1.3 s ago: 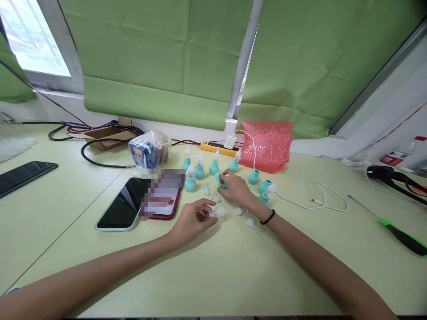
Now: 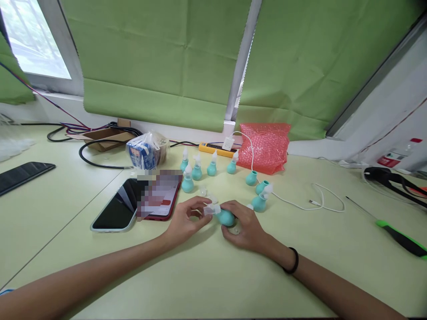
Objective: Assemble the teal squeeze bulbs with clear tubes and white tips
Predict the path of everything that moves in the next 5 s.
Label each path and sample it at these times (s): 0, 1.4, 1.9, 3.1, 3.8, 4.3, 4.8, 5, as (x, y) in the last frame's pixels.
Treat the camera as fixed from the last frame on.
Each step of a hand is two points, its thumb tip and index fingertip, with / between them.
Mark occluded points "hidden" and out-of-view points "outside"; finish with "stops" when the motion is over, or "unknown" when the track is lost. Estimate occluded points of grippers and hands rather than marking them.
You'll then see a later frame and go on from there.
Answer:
teal squeeze bulb: (226, 218) (240, 232) (238, 233) (233, 264) (239, 230) (237, 232) (232, 241) (233, 241)
clear plastic tube: (212, 209) (222, 231) (222, 234) (216, 272) (226, 217) (223, 219) (216, 228) (217, 230)
white cone tip: (238, 209) (238, 209) (238, 209) hidden (219, 200) (214, 211) (207, 222) (208, 224)
left hand: (212, 215)/(211, 204) (212, 240)/(230, 234) (214, 246)/(233, 238) (240, 218)/(247, 212) (222, 209)/(224, 200) (214, 220)/(217, 211) (206, 230)/(210, 226) (207, 233)/(212, 225)
right hand: (227, 225)/(220, 208) (240, 239)/(231, 233) (238, 245)/(232, 237) (237, 276)/(226, 269) (228, 235)/(229, 233) (225, 233)/(229, 234) (219, 241)/(221, 238) (220, 242)/(221, 239)

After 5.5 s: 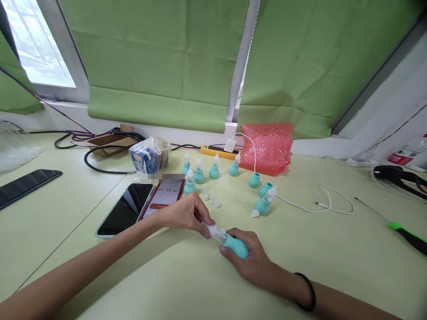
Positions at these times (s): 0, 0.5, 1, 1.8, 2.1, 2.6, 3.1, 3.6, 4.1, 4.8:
teal squeeze bulb: (238, 247) (237, 243) (231, 183) (221, 184) stops
clear plastic tube: (220, 236) (220, 232) (228, 169) (223, 175) stops
white cone tip: (211, 230) (211, 227) (227, 161) (225, 169) stops
clear plastic tube: (216, 203) (216, 203) (216, 203) (216, 203) (216, 203) (215, 204) (229, 256) (228, 216) (230, 225) (231, 224)
small clear plastic insert: hidden hidden hidden (241, 234) hidden hidden hidden (220, 217) (223, 222) (225, 223)
left hand: (212, 240)/(216, 231) (212, 237)/(215, 228) (230, 171)/(228, 166) (246, 243)/(247, 234) (231, 236)/(230, 239) (230, 239)/(231, 244) (219, 221)/(221, 224) (220, 218)/(222, 219) (224, 223)/(227, 220) (227, 226)/(231, 221)
right hand: (222, 248)/(223, 246) (221, 244)/(224, 243) (222, 241)/(225, 217) (220, 291)/(220, 295) (233, 250)/(233, 249) (218, 206)/(210, 201) (230, 254)/(223, 249) (228, 221)/(222, 213) (226, 231)/(227, 225) (229, 229)/(229, 220)

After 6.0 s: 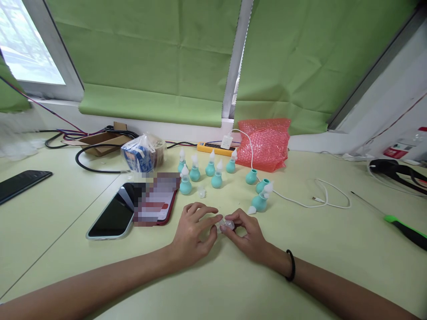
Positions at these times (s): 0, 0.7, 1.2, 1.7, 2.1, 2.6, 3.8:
clear plastic tube: (228, 225) (227, 223) (226, 225) (225, 225) (220, 224) (219, 230) (220, 223)
left hand: (214, 226)/(226, 220) (215, 226)/(228, 221) (215, 225)/(228, 224) (216, 219)/(220, 218) (225, 233)/(225, 225) (223, 238)/(222, 239) (221, 226)/(221, 222)

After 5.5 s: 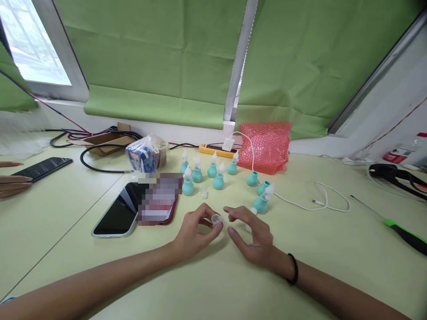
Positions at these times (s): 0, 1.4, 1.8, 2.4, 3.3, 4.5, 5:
clear plastic tube: (217, 220) (219, 226) (219, 226) (218, 226) (217, 220) (222, 205) (225, 215)
teal squeeze bulb: (264, 188) (264, 188) (264, 188) (264, 188) (268, 188) (211, 219) (209, 221)
left hand: (222, 224)/(216, 223) (223, 232)/(220, 227) (222, 232)/(220, 226) (222, 232)/(220, 227) (220, 227)/(225, 219) (215, 227)/(221, 206) (222, 224)/(222, 220)

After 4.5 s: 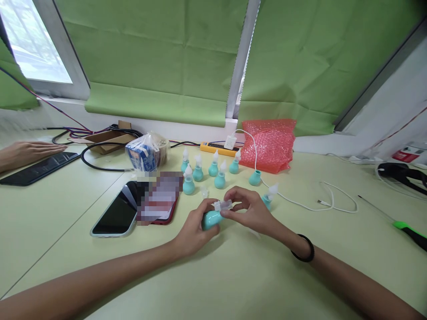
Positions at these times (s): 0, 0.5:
clear plastic tube: (223, 205) (226, 215)
left hand: (216, 228)/(222, 206) (223, 225)/(223, 221)
right hand: (224, 212)/(226, 203) (230, 223)/(226, 215)

